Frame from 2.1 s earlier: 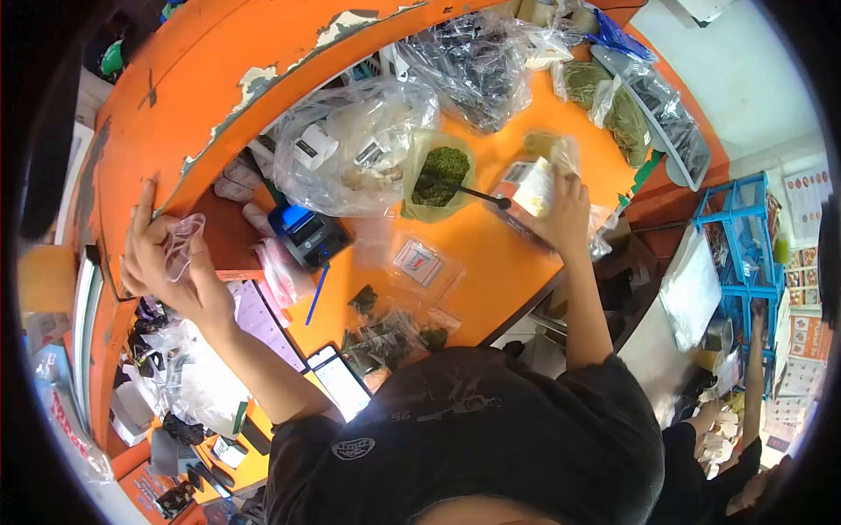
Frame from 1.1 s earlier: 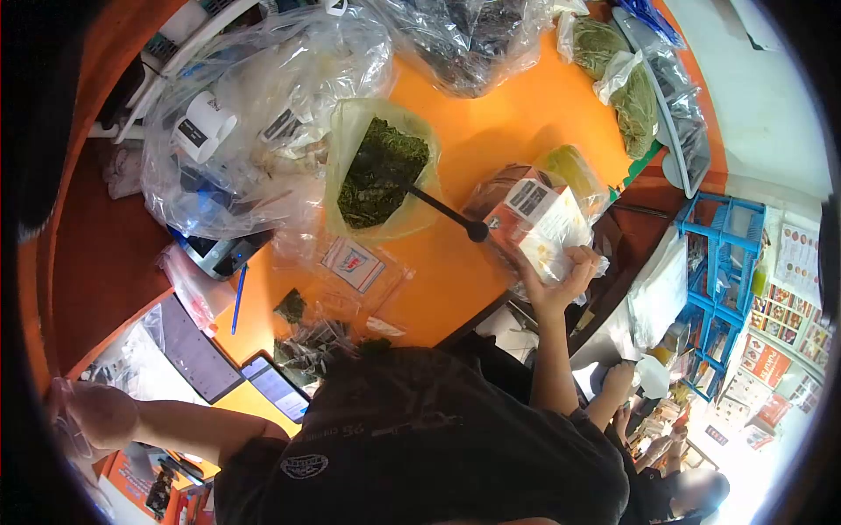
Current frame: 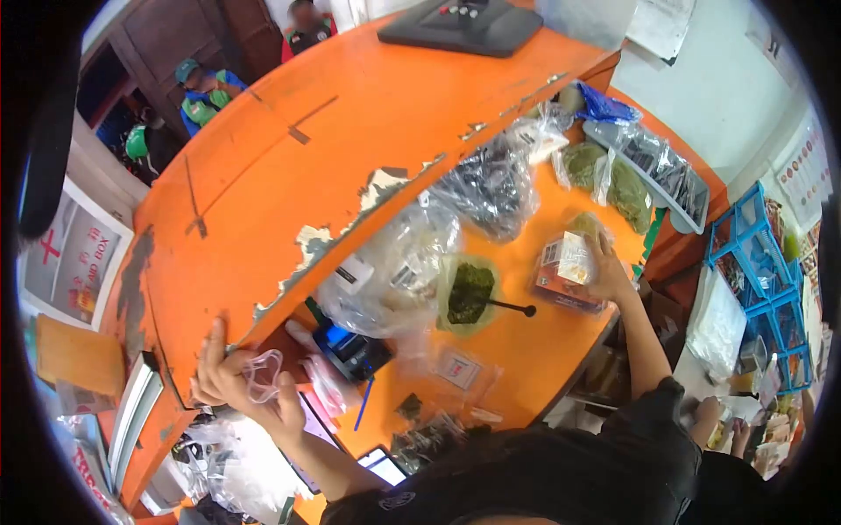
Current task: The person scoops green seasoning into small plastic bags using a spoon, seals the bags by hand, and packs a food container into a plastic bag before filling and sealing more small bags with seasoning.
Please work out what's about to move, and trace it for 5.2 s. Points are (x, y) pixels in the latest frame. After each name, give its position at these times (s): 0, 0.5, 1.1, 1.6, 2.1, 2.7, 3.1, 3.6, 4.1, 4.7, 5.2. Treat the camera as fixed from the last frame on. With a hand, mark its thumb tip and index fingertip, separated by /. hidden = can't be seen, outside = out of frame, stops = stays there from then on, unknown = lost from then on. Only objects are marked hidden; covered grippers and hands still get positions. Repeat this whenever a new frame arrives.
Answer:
bagged orange food box with receipt: (570, 269) (555, 231) (573, 226) stops
small clear zip bag: (263, 375) (278, 403) (426, 383) (423, 368) (418, 363) (438, 348) (445, 343) (447, 346) (441, 347) (415, 330) (459, 290)
long black spoon: (503, 304) (503, 304) (503, 304) (495, 298) (478, 297) (473, 291) (480, 280) (486, 287) (494, 282) (518, 278) (543, 251)
left hand: (286, 365)/(254, 356) (296, 384)/(261, 380) (442, 390)/(414, 368) (443, 377)/(413, 355) (437, 372)/(417, 350) (452, 359)/(434, 338) (461, 351)/(447, 330) (457, 356)/(444, 334) (465, 354)/(448, 326) (436, 337)/(418, 304) (475, 304)/(459, 275)
right hand: (573, 291)/(591, 234) (554, 235)/(559, 212) (434, 403)/(438, 401) (504, 298)/(511, 291) (479, 304)/(471, 296) (463, 308)/(461, 304) (467, 297)/(469, 298) (476, 294)/(474, 296) (490, 294)/(487, 298) (537, 265)/(525, 274) (566, 233)/(550, 244)

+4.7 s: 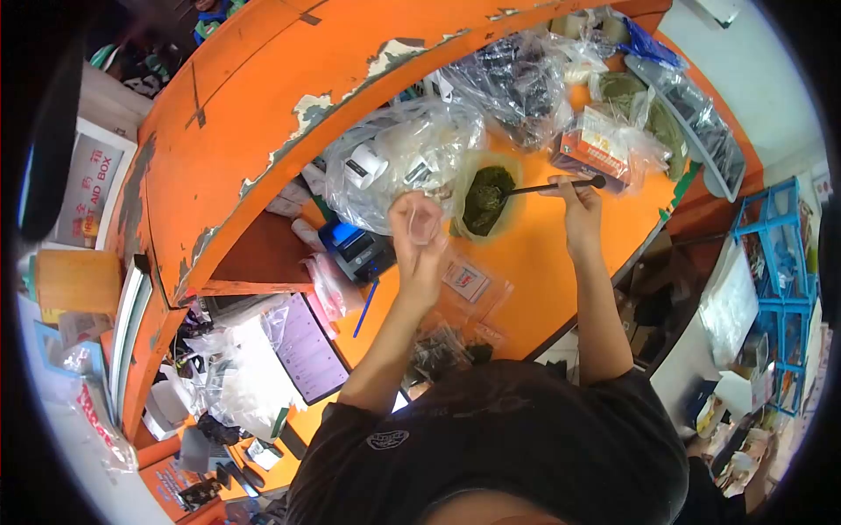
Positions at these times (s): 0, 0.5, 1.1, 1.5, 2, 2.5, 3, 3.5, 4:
small clear zip bag: (422, 222) (475, 187) (499, 179) (489, 174) (491, 177) (464, 182) (472, 170) (464, 184) (472, 241)
long black spoon: (541, 188) (572, 161) (543, 156) (534, 167) (541, 164) (562, 161) (548, 170) (536, 178) (525, 185)
left hand: (445, 230)/(428, 194) (492, 204)/(477, 171) (515, 195)/(514, 163) (504, 190)/(500, 160) (505, 193)/(499, 163) (483, 197)/(471, 164) (504, 192)/(486, 161) (479, 198)/(459, 161) (469, 222)/(471, 214)
right hand: (563, 176)/(549, 184) (599, 144)/(580, 154) (546, 151)/(546, 153) (536, 177)/(530, 171) (546, 164)/(542, 160) (586, 154)/(575, 156) (480, 191)/(503, 133) (490, 189)/(487, 187) (483, 227)/(482, 225)

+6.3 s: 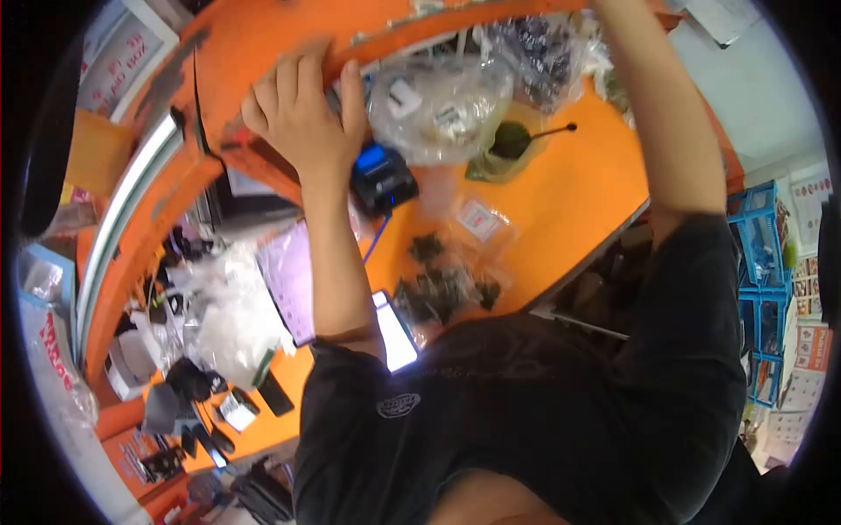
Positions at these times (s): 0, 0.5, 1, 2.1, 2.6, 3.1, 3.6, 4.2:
small green seasoning packet: (426, 247) (426, 247) (428, 270) (460, 253) hidden hidden hidden hidden
left hand: (348, 76)/(334, 60) (420, 316)/(412, 248) (439, 313)/(436, 291) (465, 251)/(457, 244) unknown
right hand: (453, 24)/outside (475, 330)/(480, 261) (439, 318)/(438, 279) unknown

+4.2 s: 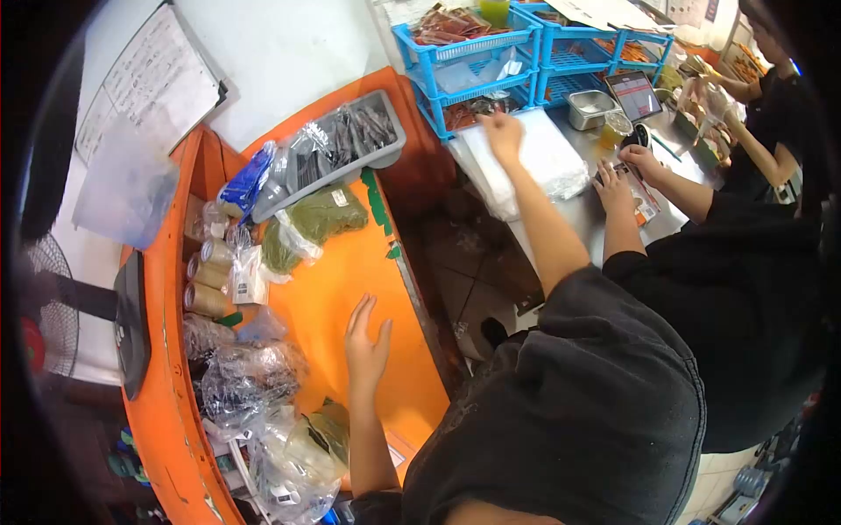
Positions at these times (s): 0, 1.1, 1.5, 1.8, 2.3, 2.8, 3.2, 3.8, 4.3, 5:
clear plastic carrier bag: hidden hidden hidden (530, 169) (498, 224) (426, 252) (466, 257) (421, 247) (366, 318) (356, 334)
orange and navy food box: (636, 197) (636, 197) (636, 197) (636, 197) (636, 197) (636, 197) (636, 197) (636, 197) (636, 197) (608, 217)
left hand: (386, 321)/(374, 300) (398, 355)/(393, 344) (396, 356)/(390, 345) (394, 351)/(387, 341) (473, 249)/(453, 222) (417, 260)/(392, 241) (423, 287)/(407, 283) (334, 335)/(308, 341) (321, 330)/(322, 317) (311, 356)/(310, 345)
right hand: (480, 126)/(487, 134) (526, 174)/(536, 169) (528, 170)/(533, 166) (537, 114)/(541, 117) (483, 129)/(468, 149) (492, 221)/(446, 227) (441, 265)/(450, 273) (481, 168)/(484, 171) (559, 234)/(580, 211) (608, 214)/(621, 185)

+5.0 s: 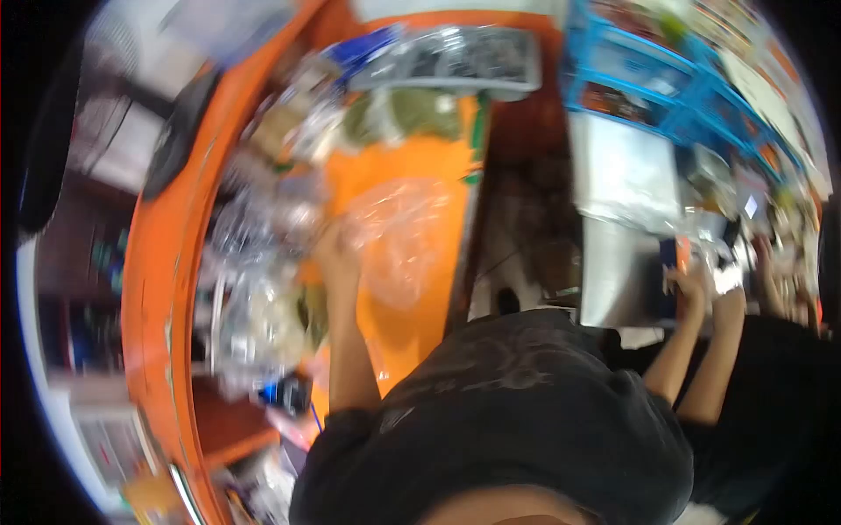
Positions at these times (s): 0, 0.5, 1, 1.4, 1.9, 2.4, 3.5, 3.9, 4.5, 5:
clear plastic carrier bag: (397, 236) (423, 258) (381, 279) (367, 294) (382, 283) (383, 282) (389, 258) (383, 249) (355, 260) (346, 281)
orange and navy food box: (674, 273) (431, 228) (409, 273) (415, 266) stops
wrapped black plastic cutlery: hidden hidden hidden hidden hidden hidden hidden hidden (401, 35) (374, 251)
left hand: (343, 235)/(348, 225) (363, 220)/(374, 205) (317, 287)/(326, 272) (322, 306)/(329, 291) (322, 295)/(333, 285) (318, 294)/(333, 284) (314, 290)/(297, 279) (315, 284)/(297, 265) (281, 287)/(284, 262) (320, 299)/(277, 265)
right hand: (673, 271)/(698, 255) (473, 270)/(455, 156) (429, 284)/(392, 244) (428, 256)/(411, 223) (450, 236)/(452, 184) (453, 234)/(457, 183) (473, 64)/(480, 66) (454, 57)/(461, 62) (400, 46)/(402, 40) (386, 255)/(370, 248)

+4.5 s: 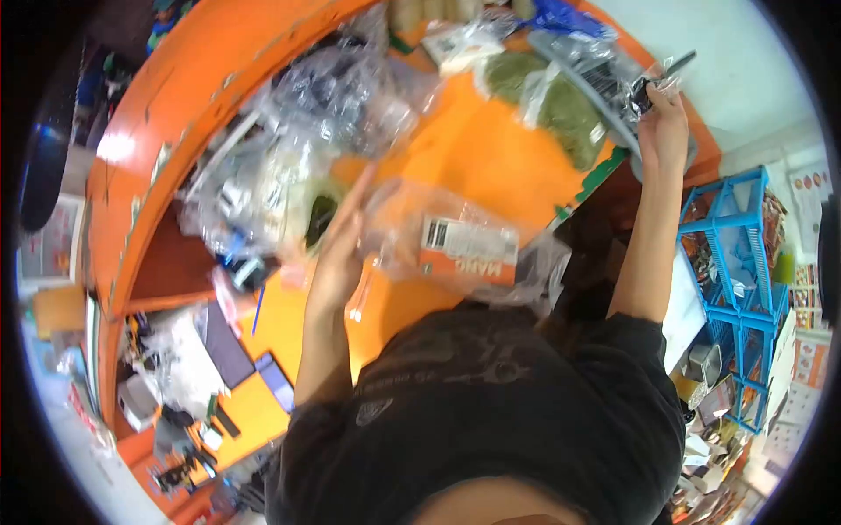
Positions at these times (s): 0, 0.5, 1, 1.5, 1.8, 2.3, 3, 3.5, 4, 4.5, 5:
clear plastic carrier bag: (460, 247) (439, 265) (431, 255) (391, 295) (393, 297) (422, 283) (533, 222) (428, 216) (448, 236) (458, 245) (427, 239)
orange and navy food box: (469, 251) (469, 251) (469, 251) (433, 265) (429, 266) (441, 248) (459, 219) (421, 227) (431, 238) (445, 242) (436, 238)
wrapped black plastic cutlery: (660, 81) (450, 213) hidden hidden hidden hidden hidden hidden hidden hidden hidden
small white tie strip: hidden hidden hidden hidden hidden hidden hidden hidden hidden (733, 359) (673, 236)
left hand: (358, 216)/(368, 172) (393, 260)/(365, 178) (343, 260)/(344, 256) (303, 295)/(327, 290) (396, 362)/(381, 329) (449, 300)/(451, 292) (530, 164)/(517, 158) (420, 215)/(413, 202) (453, 230)/(445, 212) (464, 243)/(465, 223) (425, 260)/(419, 257)
right hand: (651, 89)/(654, 83) (459, 228)/(447, 206) (544, 257)/(551, 246) (549, 273)/(554, 208) (401, 350)/(395, 331) (341, 223)/(353, 220) (523, 329)/(620, 268) (723, 355)/(722, 355) (708, 353)/(706, 355) (730, 360)/(729, 361) (669, 258)/(671, 256)

